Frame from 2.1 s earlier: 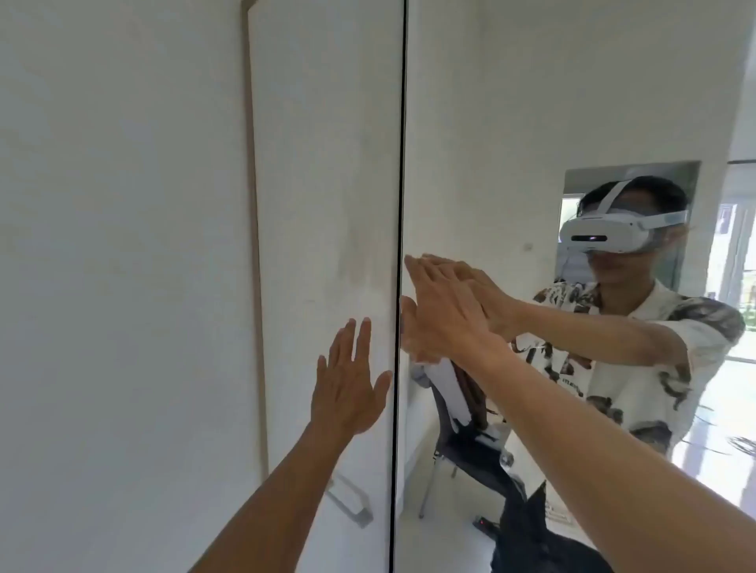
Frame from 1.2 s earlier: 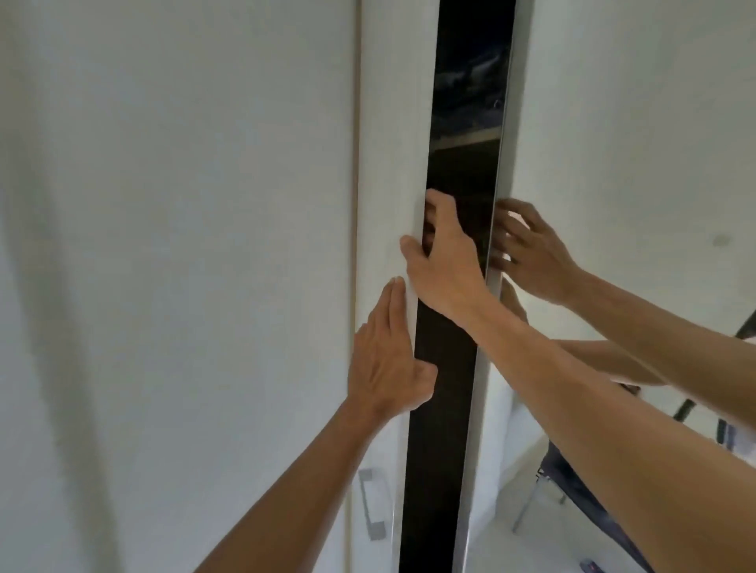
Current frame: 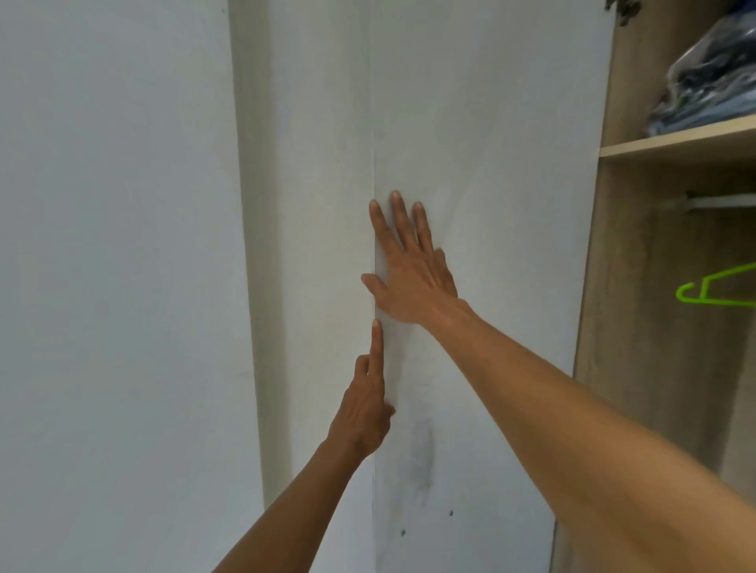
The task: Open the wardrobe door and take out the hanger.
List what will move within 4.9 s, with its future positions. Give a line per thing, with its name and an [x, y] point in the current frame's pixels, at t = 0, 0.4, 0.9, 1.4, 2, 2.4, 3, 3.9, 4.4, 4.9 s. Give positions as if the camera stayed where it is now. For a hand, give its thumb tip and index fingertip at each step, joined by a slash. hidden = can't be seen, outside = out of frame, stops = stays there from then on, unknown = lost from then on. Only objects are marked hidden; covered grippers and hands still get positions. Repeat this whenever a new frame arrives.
white wardrobe door: [482, 284] [442, 273] [426, 311] stops
left hand: [425, 384]/[379, 322] [397, 374]/[370, 313] [392, 383]/[362, 314] [596, 489]/[583, 426] outside outside unknown
right hand: [367, 273]/[381, 201] [362, 272]/[372, 209] [377, 273]/[377, 214] [641, 346]/[654, 298] outside outside unknown

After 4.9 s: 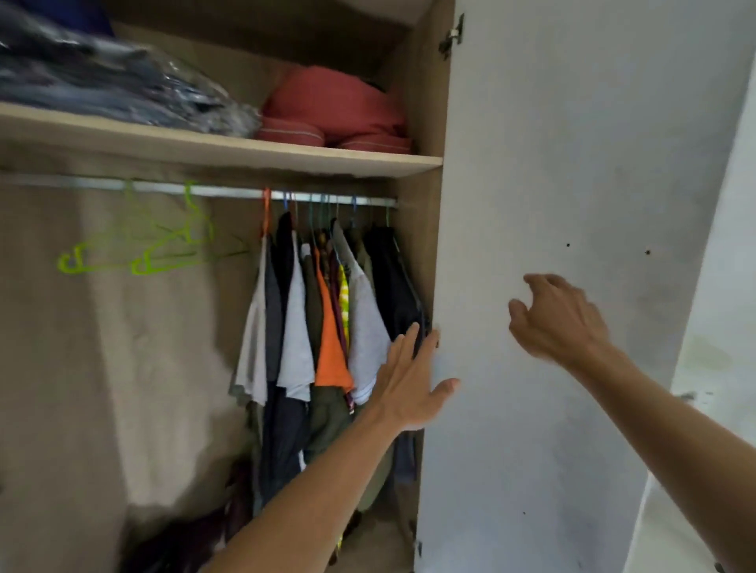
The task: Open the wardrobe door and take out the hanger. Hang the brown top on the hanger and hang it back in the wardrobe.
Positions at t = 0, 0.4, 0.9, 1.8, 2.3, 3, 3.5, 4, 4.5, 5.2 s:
green plastic hanger: [189, 243] [189, 243] [189, 243] [184, 245] [193, 235] [226, 262] [235, 301] outside hidden hidden
left hand: [455, 377]/[434, 326] [290, 352]/[275, 320] [157, 208]/[151, 196] [169, 181]/[167, 183] [167, 184]/[167, 183] [183, 202]/[178, 185] [198, 285]/[172, 307] outside unknown
right hand: [516, 300]/[531, 280] [339, 318]/[349, 307] [201, 248]/[212, 244] [175, 224]/[194, 212] [184, 208]/[194, 203] [218, 236]/[218, 232] [239, 272]/[238, 275] [66, 555]/[130, 544] unknown

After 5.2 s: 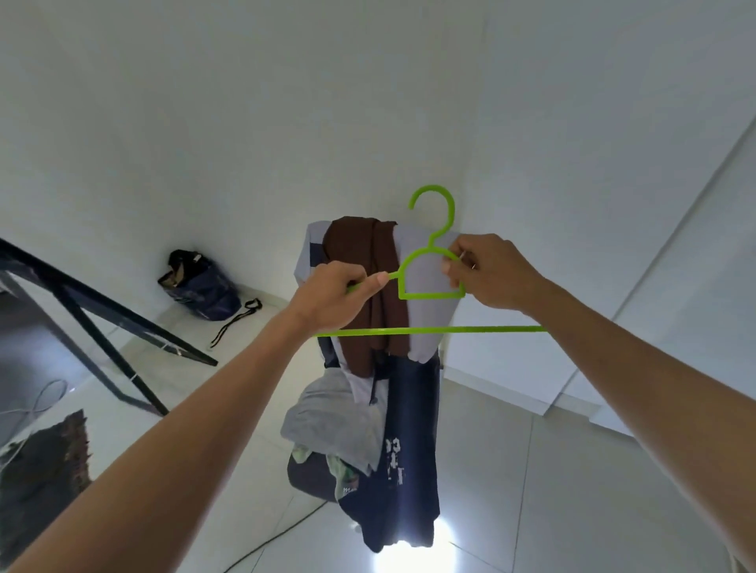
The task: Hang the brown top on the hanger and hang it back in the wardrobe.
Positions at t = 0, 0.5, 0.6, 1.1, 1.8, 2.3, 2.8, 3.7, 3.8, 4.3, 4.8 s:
green plastic hanger: [430, 293] [408, 249] [408, 238] [406, 232] [376, 214] [343, 238] [360, 171] [282, 193] [281, 176] [223, 173] [220, 130]
brown long-sleeved top: [364, 289] [364, 289] [364, 289] [371, 280] [338, 225] [338, 288] [307, 276] [164, 244] [146, 252] [119, 239] [128, 238]
left hand: [385, 273]/[352, 300] [361, 222]/[344, 247] [355, 209]/[343, 226] [360, 214]/[354, 217] [330, 122]/[345, 129] [313, 207]/[332, 198] [271, 195]/[289, 174] [149, 107]/[163, 102] [146, 107]/[162, 100] [157, 104]/[160, 90] [128, 97]/[97, 71]
right hand: [443, 262]/[452, 274] [414, 223]/[412, 223] [416, 214]/[414, 216] [410, 210]/[415, 215] [371, 182]/[367, 176] [353, 172]/[323, 155] [369, 100]/[338, 90] [282, 167]/[277, 140] [244, 159]/[261, 147] [168, 139]/[201, 175] [174, 120]/[164, 142]

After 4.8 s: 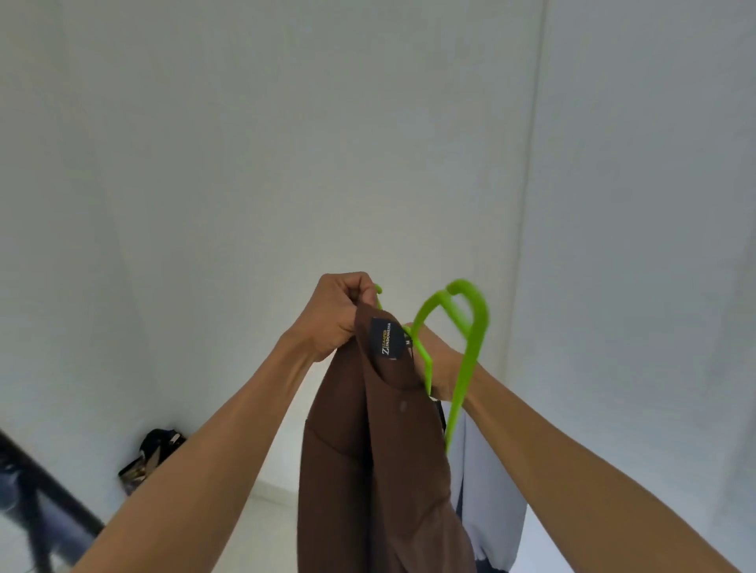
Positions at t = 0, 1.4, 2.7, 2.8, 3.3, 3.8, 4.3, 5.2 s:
green plastic hanger: [439, 348] [452, 362] [378, 335] [380, 329] [380, 316] [341, 342] [360, 359] [363, 354]
brown long-sleeved top: [378, 455] [353, 471] [360, 428] [367, 423] [346, 429] [358, 449] [417, 442] [388, 445]
left hand: [383, 327]/[369, 311] [329, 321]/[326, 320] [368, 295]/[362, 299] [369, 290]/[361, 297] [372, 280]/[368, 288] [349, 331]/[342, 323] [360, 338]/[362, 356] [365, 299]/[359, 326]
right hand: [396, 340]/[379, 355] [445, 328]/[444, 320] [366, 285]/[372, 294] [373, 283]/[380, 279] [405, 359]/[434, 351] [441, 317]/[436, 328] [476, 301]/[471, 317] [427, 334]/[432, 353]

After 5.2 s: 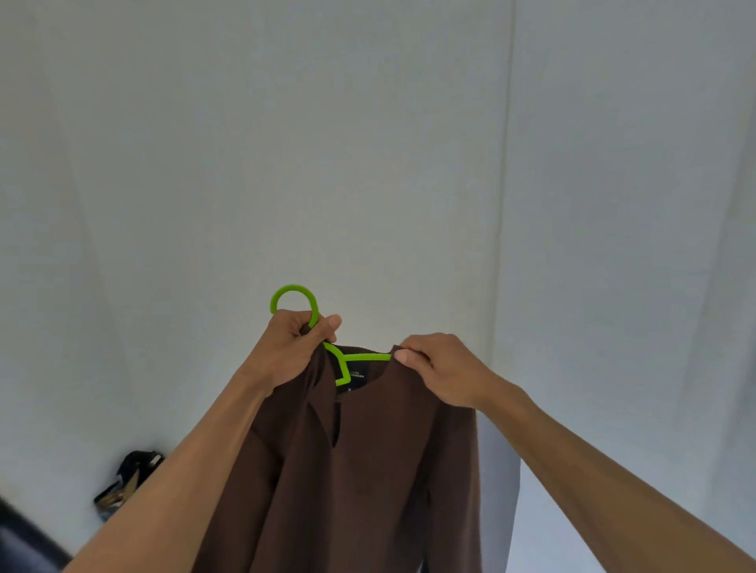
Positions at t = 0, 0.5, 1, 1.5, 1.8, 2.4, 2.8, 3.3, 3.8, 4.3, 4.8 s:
green plastic hanger: [334, 372] [386, 345] [393, 336] [384, 331] [391, 329] [404, 327] [404, 337] [423, 334] [441, 334] [497, 355] [736, 383]
brown long-sleeved top: [360, 467] [397, 462] [400, 458] [382, 450] [392, 449] [404, 442] [401, 451] [412, 455] [433, 478] [453, 487] [691, 539]
left hand: [336, 315]/[331, 343] [311, 359]/[297, 380] [313, 323]/[319, 336] [306, 322]/[313, 331] [315, 317]/[326, 322] [320, 317]/[330, 329] [337, 318]/[344, 332] [351, 321]/[350, 335] [367, 323]/[370, 329] [433, 327]/[432, 335] [641, 348]/[638, 360]
right hand: [400, 349]/[405, 369] [445, 314]/[439, 328] [482, 324]/[470, 326] [468, 324]/[458, 331] [456, 314]/[450, 328] [453, 307]/[447, 318] [456, 321]/[468, 344] [426, 301]/[425, 313] [440, 301]/[444, 312] [557, 363]/[557, 367] outside

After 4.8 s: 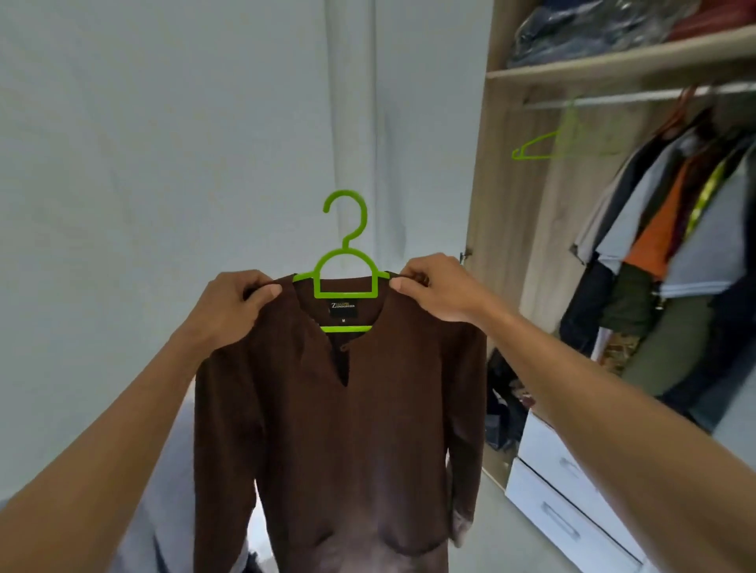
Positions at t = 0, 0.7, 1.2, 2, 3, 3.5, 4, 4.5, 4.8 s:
green plastic hanger: [346, 294] [517, 231] [546, 190] [606, 138] [626, 135] stops
brown long-sleeved top: [348, 437] [531, 298] [545, 229] [586, 173] [591, 176] [586, 181] stops
left hand: [277, 286]/[279, 299] [478, 217]/[482, 223] [521, 178]/[521, 184] [576, 107]/[581, 107] [566, 101]/[565, 100] [567, 101]/[566, 100] [567, 102]/[567, 98] [565, 107]/[565, 95] [558, 124]/[552, 137]
right hand: [392, 281]/[401, 293] [548, 216]/[546, 222] [555, 172]/[550, 172] [599, 125]/[603, 131] [610, 129]/[618, 130] [585, 112]/[601, 107] [572, 132]/[580, 127] [577, 129]/[576, 136] [583, 131]/[582, 138]

